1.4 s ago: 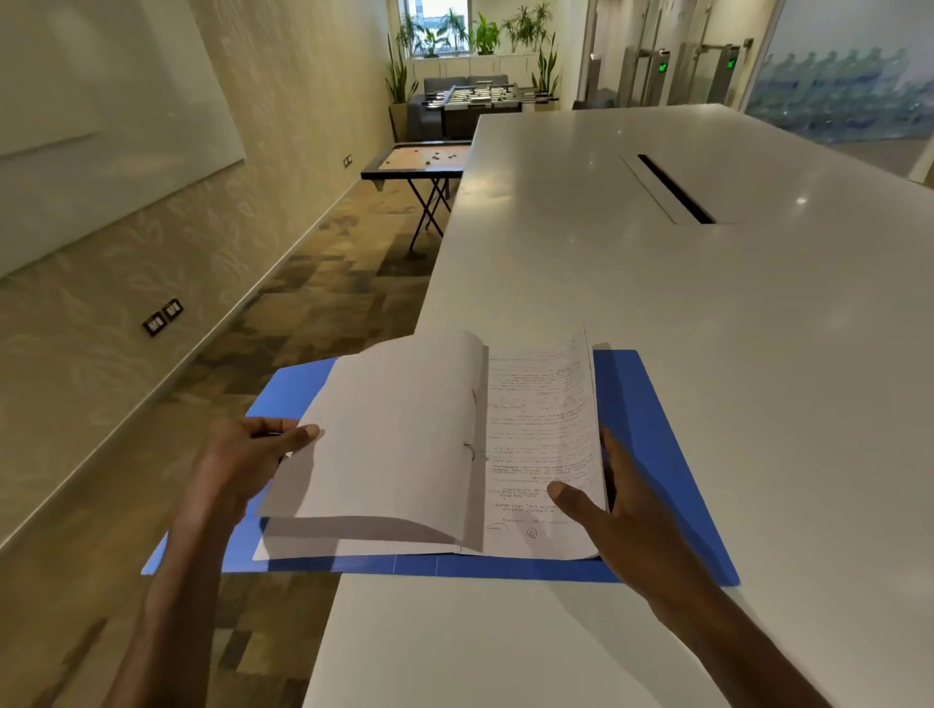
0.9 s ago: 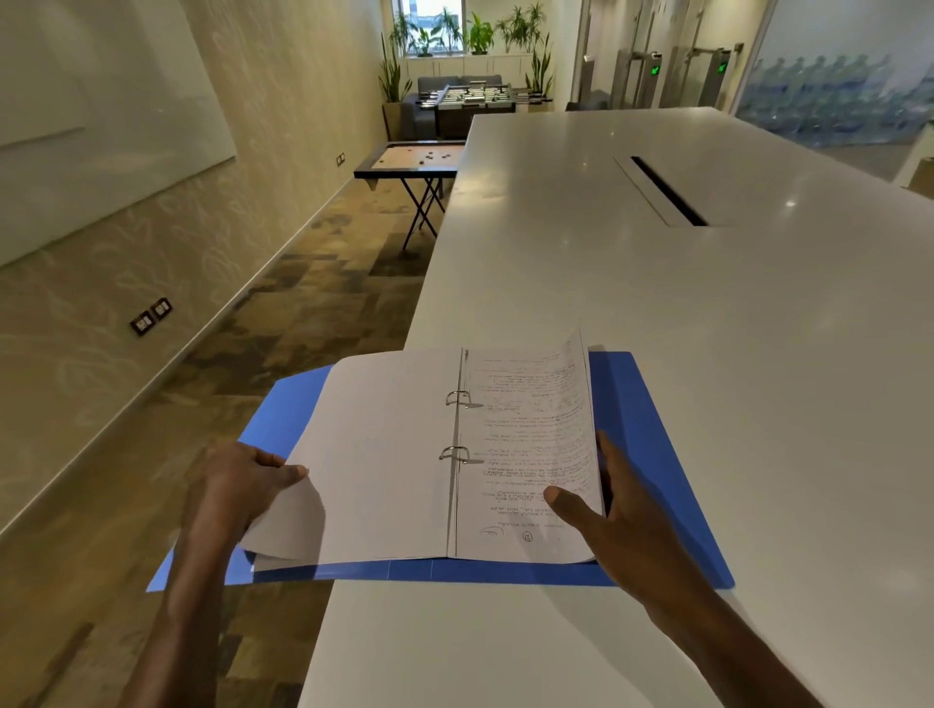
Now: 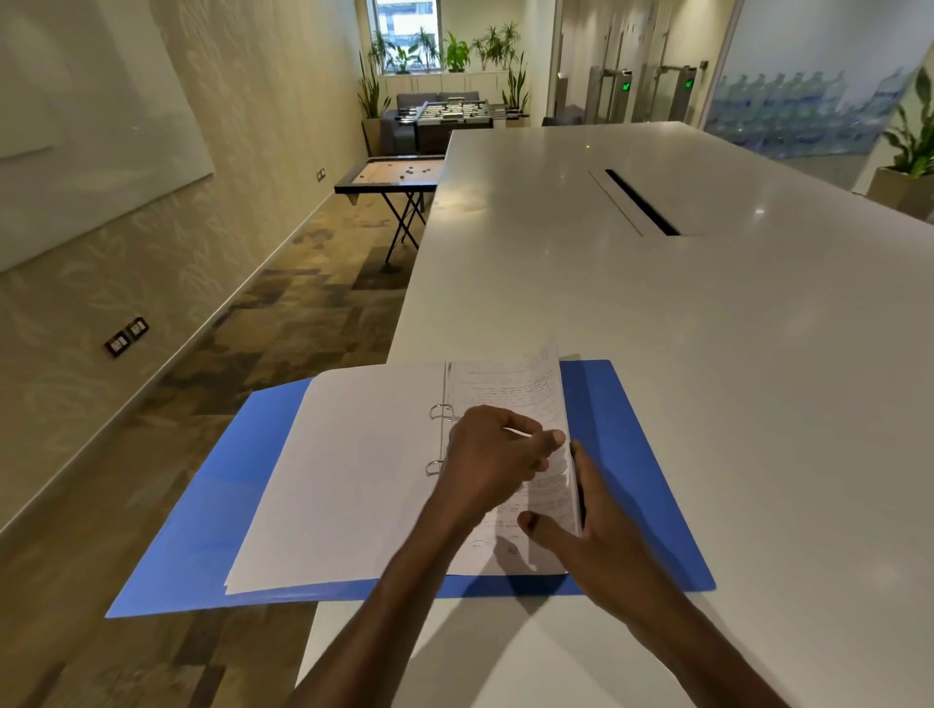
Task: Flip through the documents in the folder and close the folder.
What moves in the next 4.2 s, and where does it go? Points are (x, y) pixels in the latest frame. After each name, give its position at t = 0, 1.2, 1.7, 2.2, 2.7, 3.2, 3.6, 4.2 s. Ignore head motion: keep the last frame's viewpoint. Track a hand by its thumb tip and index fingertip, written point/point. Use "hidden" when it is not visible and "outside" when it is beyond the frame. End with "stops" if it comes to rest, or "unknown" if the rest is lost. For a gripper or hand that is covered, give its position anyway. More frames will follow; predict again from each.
stack of handwritten pages: (423, 474) (465, 470) (441, 462) (432, 469) (432, 471) (418, 472) (421, 470) (423, 463)
left hand: (558, 430)/(540, 434) (494, 400)/(471, 389) (301, 405)/(288, 393) (267, 468)/(248, 466) (311, 457)/(282, 450) (551, 423)/(521, 421) (536, 436)/(507, 414) (444, 376)/(431, 369)
right hand: (516, 509)/(557, 439) (538, 483)/(565, 439) (535, 490)/(559, 436) (536, 486)/(557, 436) (539, 490)/(561, 434) (509, 512)/(550, 439) (508, 521)/(545, 446) (539, 488)/(564, 437)

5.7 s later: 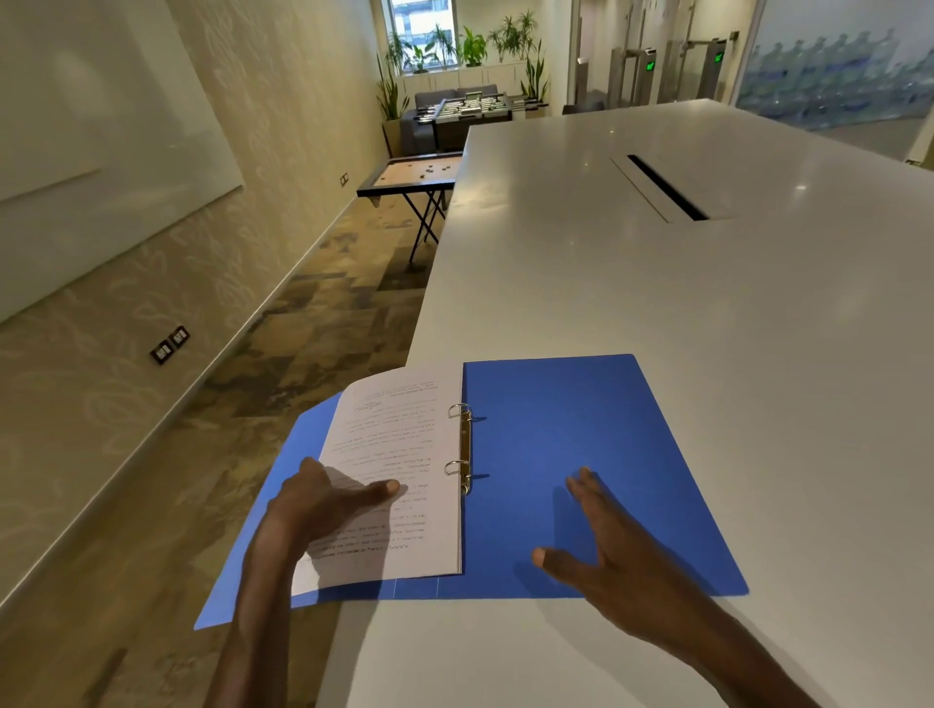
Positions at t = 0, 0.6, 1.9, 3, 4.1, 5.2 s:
blue ring binder folder: (489, 474) (489, 474) (489, 474) (489, 474) (489, 474) (375, 522)
stack of handwritten pages: (391, 470) (396, 469) (506, 430) (557, 459) (546, 467) (546, 467)
left hand: (392, 485)/(318, 473) (412, 480)/(327, 483) (535, 406)/(526, 397) (544, 462)/(500, 464) (388, 429)/(338, 420) (147, 526)/(154, 537)
right hand: (533, 540)/(568, 462) (525, 548)/(568, 464) (584, 471)/(562, 483) (624, 473)/(625, 466) (602, 482)/(623, 459) (603, 485)/(623, 466)

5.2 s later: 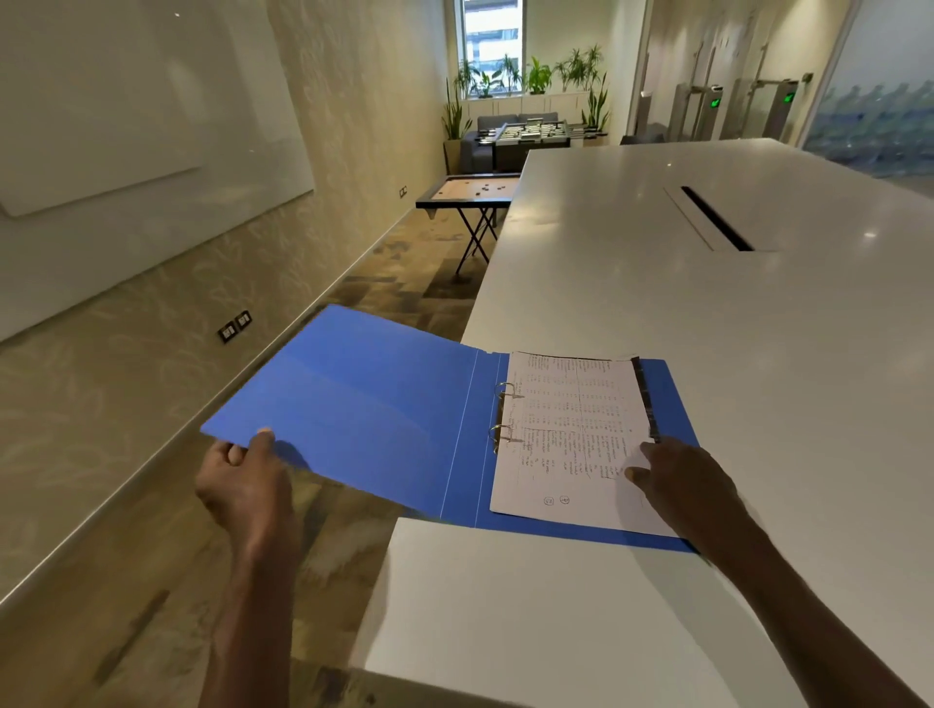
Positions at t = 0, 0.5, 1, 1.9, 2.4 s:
blue ring binder folder: (445, 435) (541, 456) (602, 429) (598, 441) (596, 442)
left hand: (265, 430)/(271, 438) (467, 388)/(470, 367) (546, 441)/(539, 427) (553, 464)/(547, 424) (564, 449)/(544, 409)
right hand: (625, 462)/(645, 450) (637, 471)/(647, 461) (713, 433)/(692, 442) (668, 473)/(681, 466) (665, 480)/(677, 451)

